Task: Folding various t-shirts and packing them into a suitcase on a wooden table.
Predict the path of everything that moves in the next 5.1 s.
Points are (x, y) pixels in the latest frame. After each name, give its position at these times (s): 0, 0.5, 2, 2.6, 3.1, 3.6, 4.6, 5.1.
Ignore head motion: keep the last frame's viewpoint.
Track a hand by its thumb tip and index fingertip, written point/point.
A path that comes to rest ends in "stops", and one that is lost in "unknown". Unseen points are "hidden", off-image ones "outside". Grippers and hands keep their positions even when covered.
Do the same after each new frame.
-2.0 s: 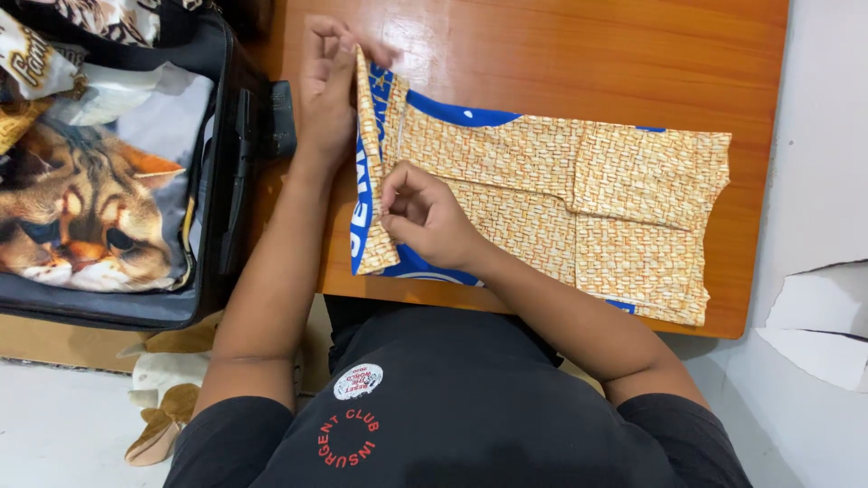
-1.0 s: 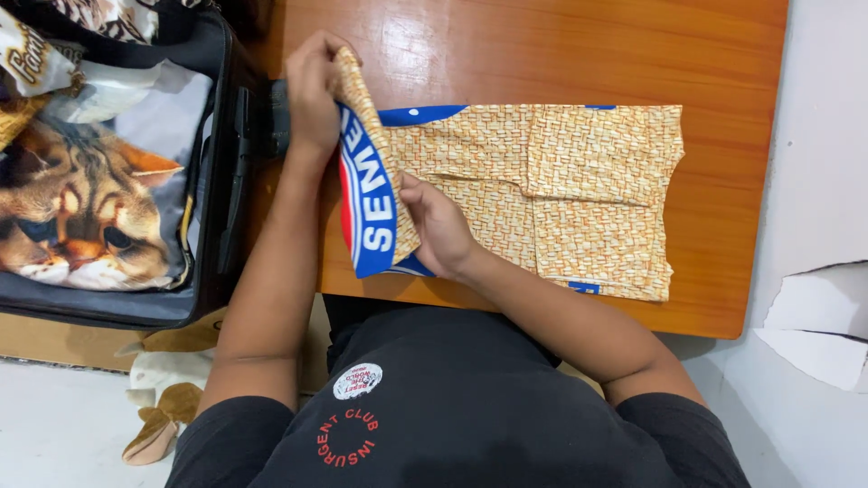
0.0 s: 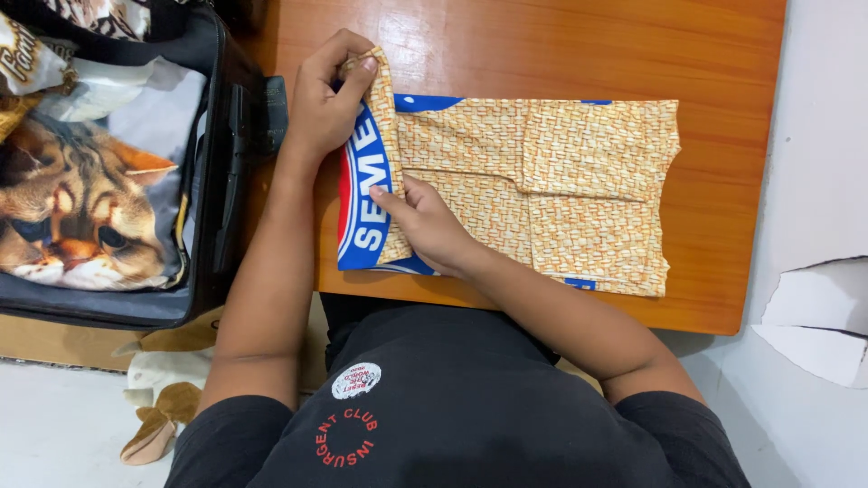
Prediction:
tan cement-sack print t-shirt: (502, 187) (481, 178) (544, 193) (534, 196) (548, 200) (551, 192) (539, 194) (540, 193)
left hand: (373, 61)/(374, 64) (352, 60)/(352, 51) (644, 105)/(635, 91) (580, 88)/(554, 86) (488, 114)/(474, 120) (494, 95)/(484, 78) (482, 96)/(472, 88) (472, 81)/(463, 75)
right hand: (375, 191)/(362, 191) (379, 183)/(362, 183) (626, 260)/(628, 286) (626, 257)/(652, 277) (465, 290)/(455, 258) (459, 282)/(449, 269) (538, 107)/(567, 52) (555, 96)/(580, 57)

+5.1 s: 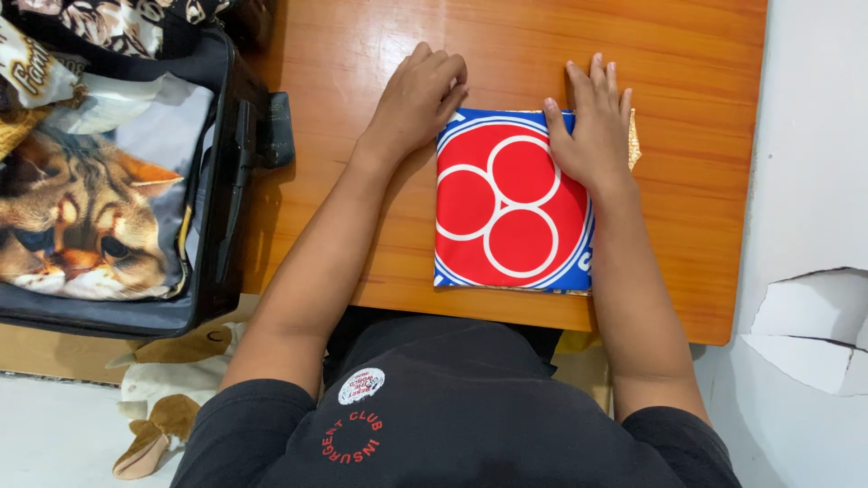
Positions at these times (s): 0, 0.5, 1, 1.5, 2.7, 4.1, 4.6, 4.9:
tan cement-sack print t-shirt: (533, 199) (532, 199) (531, 197) (530, 194) (536, 197) (437, 257) (476, 230) (482, 235)
left hand: (466, 88)/(457, 82) (479, 93)/(444, 102) (491, 123)/(472, 98) (487, 151)/(485, 125) (493, 100)/(515, 123) (329, 196)/(385, 194) (232, 219)/(198, 234) (290, 227)/(261, 240)
right hand: (548, 104)/(572, 66) (569, 84)/(579, 112) (578, 77)/(584, 117) (597, 69)/(592, 110) (580, 87)/(552, 143) (502, 237)/(481, 226) (527, 223)/(508, 212) (533, 229)/(516, 217)

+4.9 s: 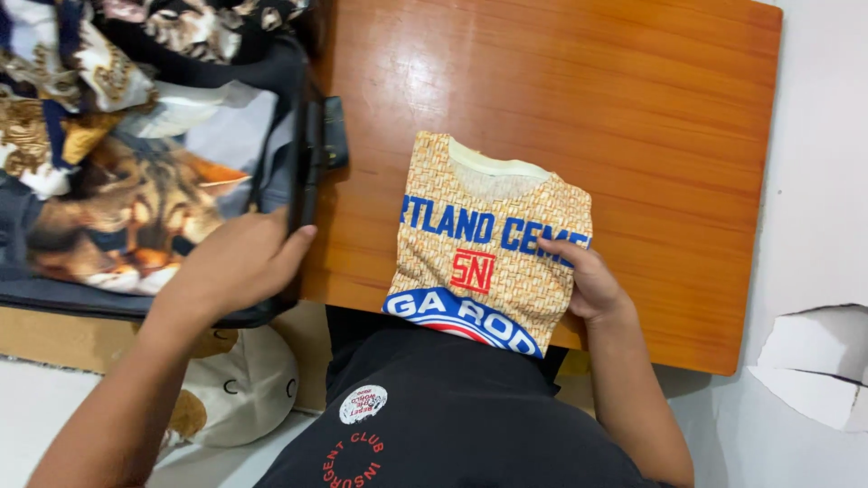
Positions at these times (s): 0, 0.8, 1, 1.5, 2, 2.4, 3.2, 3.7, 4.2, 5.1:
tan cement-sack print t-shirt: (491, 247) (618, 259) (652, 286) (582, 249) (479, 243) (293, 168) (266, 160) (257, 168) stops
open black suitcase: (142, 169) (229, 170) (237, 170) (217, 164) stops
left hand: (307, 231)/(277, 242) (447, 224)/(381, 241) (460, 223)/(406, 241) (454, 185)/(531, 221) (412, 243)/(442, 196) (171, 224)/(198, 175) (213, 205)/(220, 202) (183, 220)/(195, 199) (182, 127)/(188, 142) (180, 111)/(189, 85)
right hand: (543, 243)/(526, 230) (693, 270)/(673, 221) (814, 327)/(758, 234) (728, 244)/(670, 195) (587, 245)/(562, 216) (420, 150)/(400, 118) (363, 242)/(351, 231) (358, 275)/(342, 262) (352, 271)/(343, 268) (336, 87)/(336, 49)

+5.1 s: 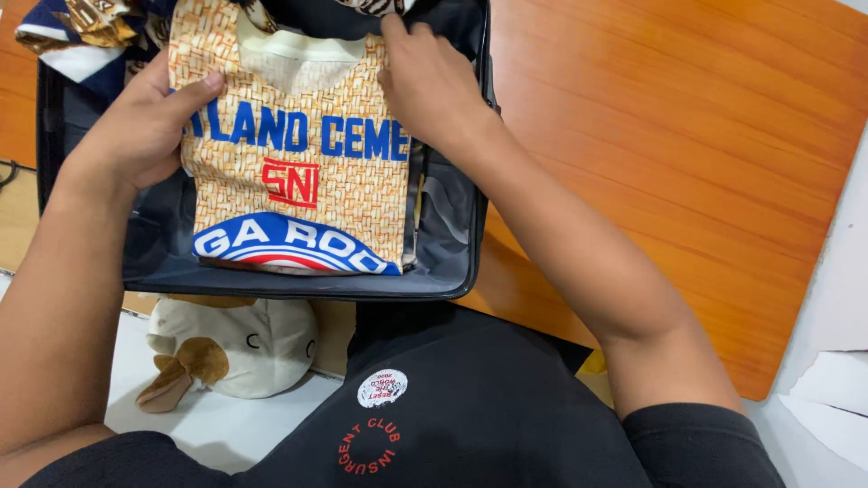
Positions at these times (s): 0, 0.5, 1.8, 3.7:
tan cement-sack print t-shirt: (296, 146) (296, 147) (294, 154) (199, 173)
left hand: (222, 76)/(232, 48) (202, 121)/(182, 103) (289, 189)/(268, 159) (424, 7)/outside
right hand: (387, 70)/(392, 29) (365, 155)/(339, 127) (317, 206)/(292, 94) (392, 73)/outside

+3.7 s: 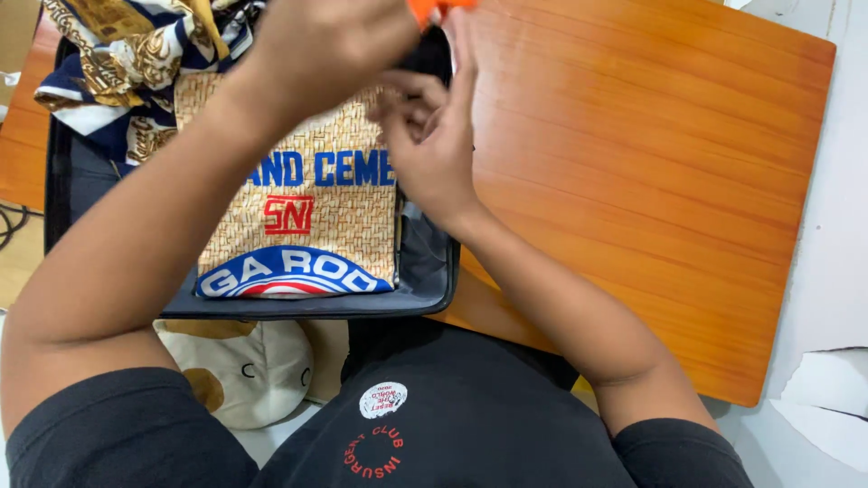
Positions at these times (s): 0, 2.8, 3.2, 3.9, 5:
orange KPK t-shirt with black stripes: (439, 8) (665, 208) (679, 130) (567, 197) (574, 213)
left hand: (408, 49)/(418, 33) (479, 119)/(470, 127) (381, 100)/(363, 101) (409, 223)/(418, 209) (423, 231)/(409, 198)
right hand: (382, 106)/(442, 31) outside unknown

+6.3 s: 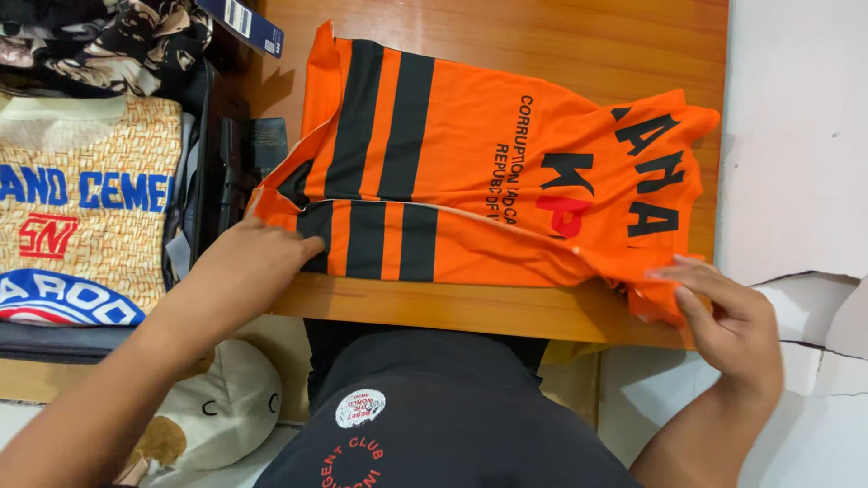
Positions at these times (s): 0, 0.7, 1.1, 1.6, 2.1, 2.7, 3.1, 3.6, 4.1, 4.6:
orange KPK t-shirt with black stripes: (495, 176) (496, 198) (491, 199) (489, 186) (484, 191) (498, 176) (491, 166) (495, 148) (498, 145) (504, 135)
left hand: (293, 263)/(310, 247) (347, 284)/(342, 270) (351, 294)/(325, 294) (442, 109)/(424, 87) (334, 59)/(322, 20) (266, 7)/outside (363, 41)/(333, 2) (358, 34)/outside (352, 31)/outside (378, 240)/(354, 231)
right hand: (676, 290)/(666, 275) (661, 303)/(656, 314) (633, 287)/(622, 286) (691, 76)/(694, 58) (649, 124)/(657, 127) (798, 147)/(818, 143) (625, 96)/(661, 59) (628, 82)/(664, 44) (671, 81)/(687, 64) (630, 259)/(639, 231)

